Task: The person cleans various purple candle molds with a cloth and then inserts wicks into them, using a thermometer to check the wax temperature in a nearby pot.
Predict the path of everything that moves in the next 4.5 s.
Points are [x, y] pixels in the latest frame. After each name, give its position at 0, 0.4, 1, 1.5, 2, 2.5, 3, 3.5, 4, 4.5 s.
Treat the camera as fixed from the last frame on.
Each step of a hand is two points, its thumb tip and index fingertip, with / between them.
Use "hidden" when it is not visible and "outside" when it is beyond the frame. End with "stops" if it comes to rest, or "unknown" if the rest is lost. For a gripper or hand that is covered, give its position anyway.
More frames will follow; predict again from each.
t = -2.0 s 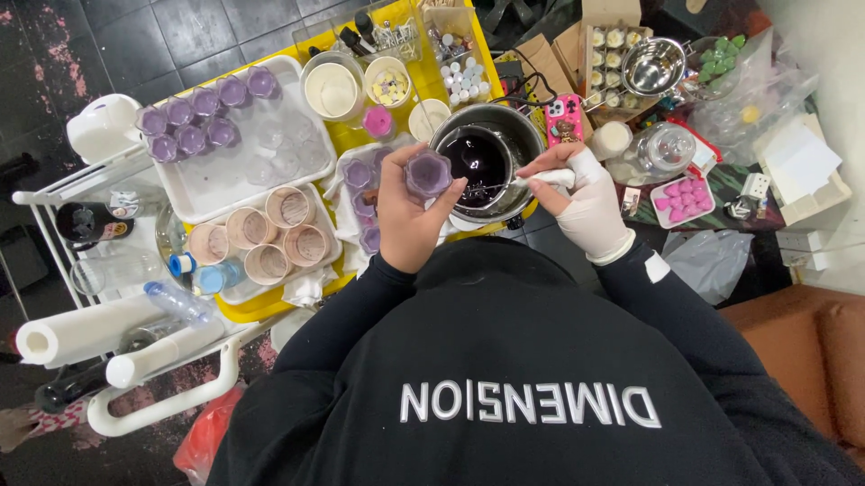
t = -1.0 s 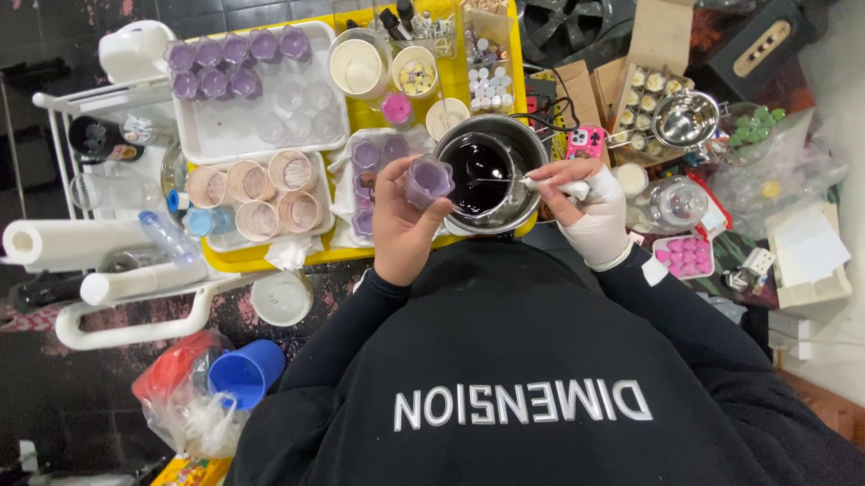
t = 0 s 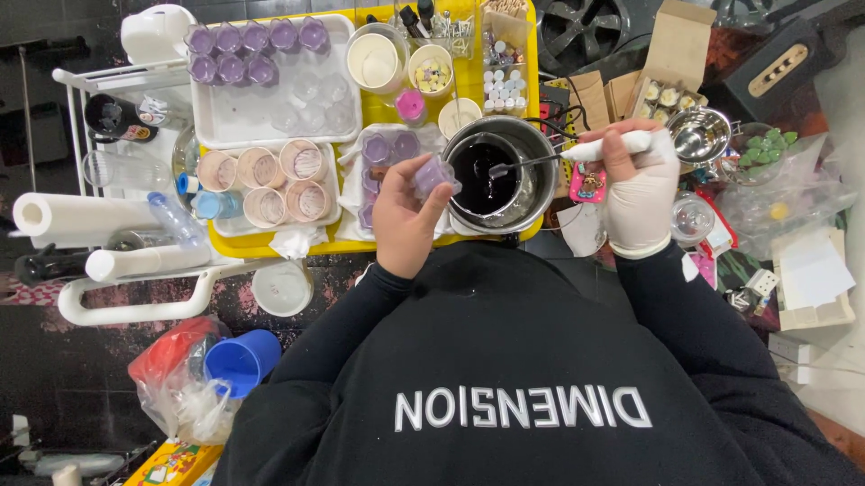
purple flower-shaped candle mold: [435, 178] [466, 168] [460, 167] [458, 174] [485, 182] [494, 191] [499, 208] [490, 200] [476, 184] [474, 181]
metal spatula with white wrapped handle: [570, 154] [564, 182] [501, 213] [494, 225] [540, 227] [554, 230] [570, 213] [567, 193] [530, 228] [520, 223]
left hand: [448, 191]/[428, 159] [442, 148]/[466, 148] [445, 140]/[473, 161] [451, 141]/[477, 170] [478, 146]/[503, 166] [485, 155]/[512, 178] [495, 169]/[505, 187] [481, 161]/[499, 181] [457, 146]/[484, 160] [458, 146]/[487, 162]
right hand: [614, 134]/[614, 129] [597, 211]/[617, 190] [496, 257]/[520, 247] [483, 274]/[512, 264] [531, 289]/[559, 269] [543, 278]/[570, 272] [575, 230]/[601, 215] [599, 185]/[611, 182] [522, 271]/[551, 266] [505, 274]/[530, 266]

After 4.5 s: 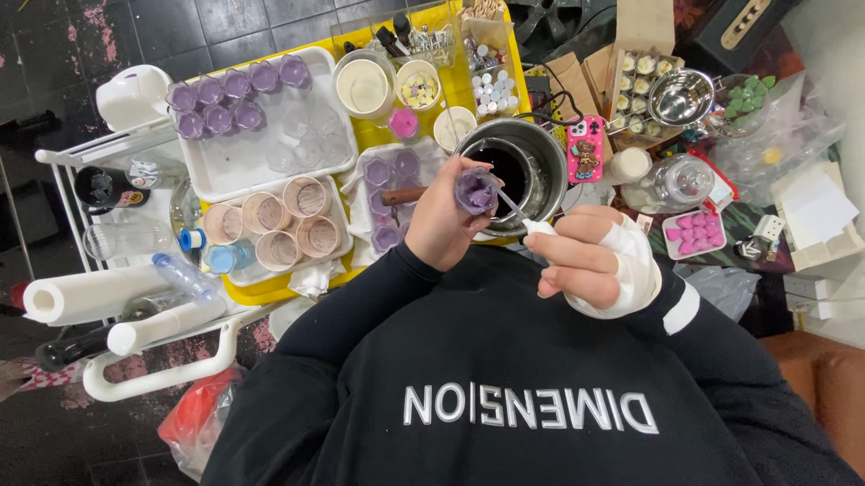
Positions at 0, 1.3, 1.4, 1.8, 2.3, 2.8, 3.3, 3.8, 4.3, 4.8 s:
purple flower-shaped candle mold: [476, 190] [510, 211] [508, 210] [504, 196] [505, 187] [493, 167] [494, 166] [490, 165] [481, 175] [476, 162]
metal spatula with white wrapped handle: [535, 227] [600, 211] [598, 211] [591, 195] [580, 197] [559, 196] [580, 172] [586, 172] [591, 160] [621, 137]
left hand: [453, 160]/[484, 169] [478, 184]/[507, 188] [474, 184]/[502, 186] [484, 174]/[500, 177] [504, 159]/[493, 163] [489, 136]/[491, 145] [470, 136]/[489, 144] [470, 143]/[477, 138] [460, 158]/[476, 141] [455, 145]/[466, 136]
right hand: [529, 279]/[555, 268] [629, 193]/[640, 188] [632, 195]/[639, 196] [633, 173]/[629, 180] [625, 182]/[620, 188] [562, 205]/[571, 194] [589, 174]/[595, 157] [596, 177]/[601, 158] [615, 154]/[624, 139] [675, 119]/[683, 115]

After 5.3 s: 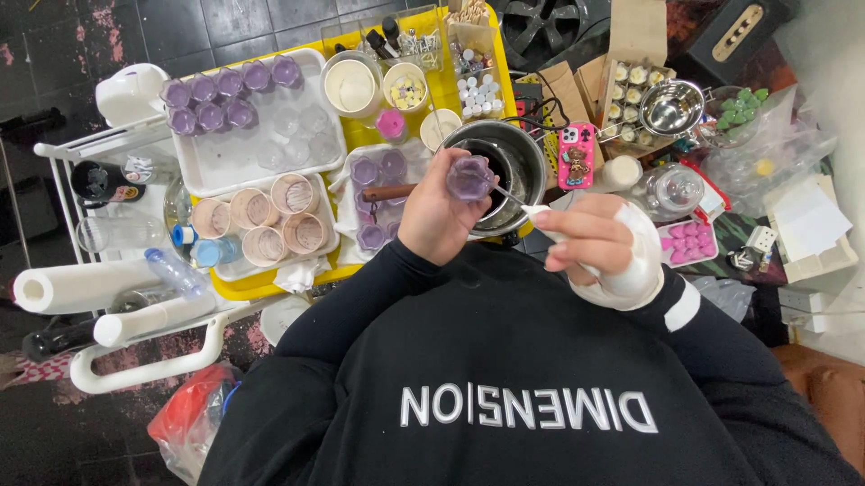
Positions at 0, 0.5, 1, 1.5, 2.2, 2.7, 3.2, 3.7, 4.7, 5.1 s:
purple flower-shaped candle mold: [470, 178] [487, 182] [493, 192] [501, 195] [470, 189] [455, 189] [446, 199] [454, 204] [487, 184] [463, 183]
metal spatula with white wrapped handle: [535, 213] [549, 216] [551, 209] [574, 190] [539, 219] [511, 223] [494, 219] [522, 200] [558, 183] [539, 188]
left hand: [449, 152]/[471, 157] [462, 160]/[486, 153] [465, 165]/[484, 169] [474, 172]/[492, 174] [446, 164]/[466, 163] [426, 161]/[455, 170] [417, 172]/[440, 177] [428, 177]/[451, 184] [500, 164]/[481, 163] [455, 161]/[460, 165]
right hand: [540, 251]/[565, 245] [546, 265]/[574, 259] [545, 242]/[569, 242] [594, 190]/[616, 178] [543, 265]/[564, 257] [501, 262]/[521, 262] [492, 245]/[499, 245] [553, 190]/[567, 187] [586, 174]/[594, 172] [547, 207]/[551, 201]

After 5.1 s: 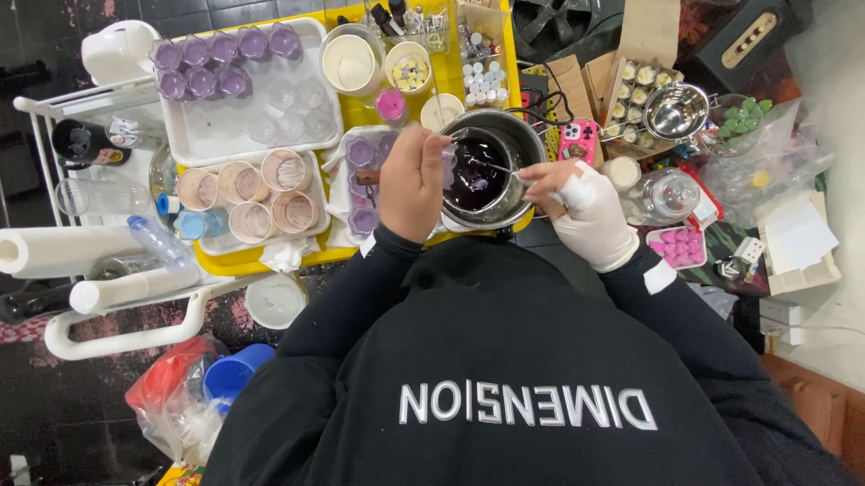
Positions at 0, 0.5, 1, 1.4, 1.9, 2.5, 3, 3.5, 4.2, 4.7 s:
purple flower-shaped candle mold: [445, 165] [446, 185] [449, 171] [427, 170] [434, 158] [444, 165] [438, 173] [445, 181] [446, 173] [460, 164]
metal spatula with white wrapped handle: [523, 175] [518, 178] [536, 172] [559, 155] [570, 157] [481, 211] [468, 225] [476, 208] [511, 211] [530, 220]
left hand: [438, 140]/[444, 145] [421, 167]/[446, 166] [437, 156]/[447, 136] [397, 148]/[420, 145] [410, 137]/[427, 136] [426, 136]/[452, 146] [417, 142]/[433, 150] [421, 148]/[441, 158] [418, 143]/[439, 147] [424, 145]/[453, 139]
right hand: [530, 197]/[534, 190] [522, 190]/[526, 179] [544, 185]/[561, 169] [590, 150]/[599, 140] [622, 157]/[629, 154] [473, 254]/[496, 252] [452, 261]/[466, 263] [478, 232]/[490, 237] [530, 233]/[555, 231] [524, 263]/[550, 262]

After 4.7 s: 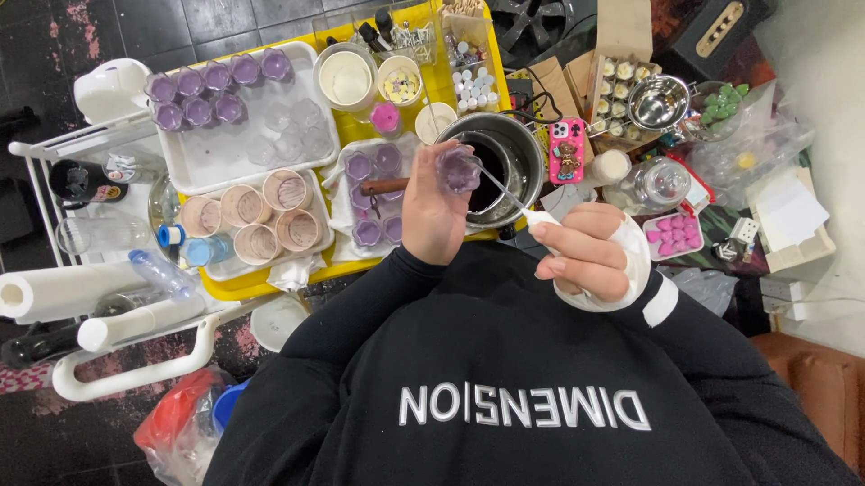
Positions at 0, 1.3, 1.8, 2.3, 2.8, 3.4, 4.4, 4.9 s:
purple flower-shaped candle mold: [458, 170] [440, 190] [446, 181] [444, 174] [423, 170] [415, 167] [435, 168] [419, 170]
metal spatula with white wrapped handle: [534, 219] [523, 182] [525, 170] [530, 181] [492, 194] [507, 191] [525, 173] [492, 194]
left hand: [422, 155]/[450, 147] [392, 176]/[428, 167] [433, 159]/[442, 158] [476, 173]/[450, 165] [442, 151]/[424, 155] [394, 140]/[415, 141] [441, 154]/[431, 151] [414, 150]/[413, 153]
right hand: [531, 262]/[557, 258] [563, 177]/[577, 169] [567, 149]/[574, 145] [565, 165]/[563, 167] [493, 204]/[500, 203] [508, 202]/[519, 192] [547, 179]/[566, 169] [498, 212]/[514, 204]

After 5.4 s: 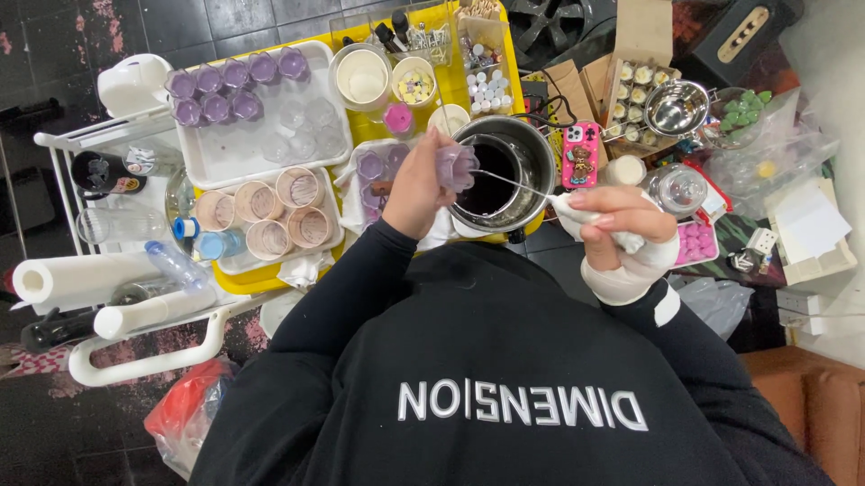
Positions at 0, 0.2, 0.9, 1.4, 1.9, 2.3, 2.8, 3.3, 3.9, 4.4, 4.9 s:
purple flower-shaped candle mold: [456, 167] [468, 174] [483, 195] [498, 191] [500, 188] [499, 193] [495, 189] [499, 188] [494, 186] [494, 191] [493, 198]
metal spatula with white wrapped handle: [560, 203] [546, 198] [573, 200] [582, 208] [587, 208] [579, 211] [589, 204] [592, 205] [584, 214] [577, 214] [572, 215]
left hand: [425, 130]/[454, 148] [451, 139]/[472, 158] [469, 159]/[487, 183] [483, 158]/[500, 189] [476, 163]/[499, 169] [479, 166]/[498, 170] [474, 164]/[493, 167] [471, 163]/[494, 162] [464, 169]/[483, 163] [465, 178]/[482, 144] [469, 165]/[490, 157]
right hand: [583, 226]/[612, 217] [560, 225]/[588, 215] [590, 232]/[621, 217] [611, 228]/[640, 215] [608, 222]/[641, 208] [602, 229]/[631, 227] [624, 227]/[660, 210] [621, 232]/[657, 218] [629, 223]/[660, 216] [602, 237]/[637, 226] [577, 232]/[603, 225]

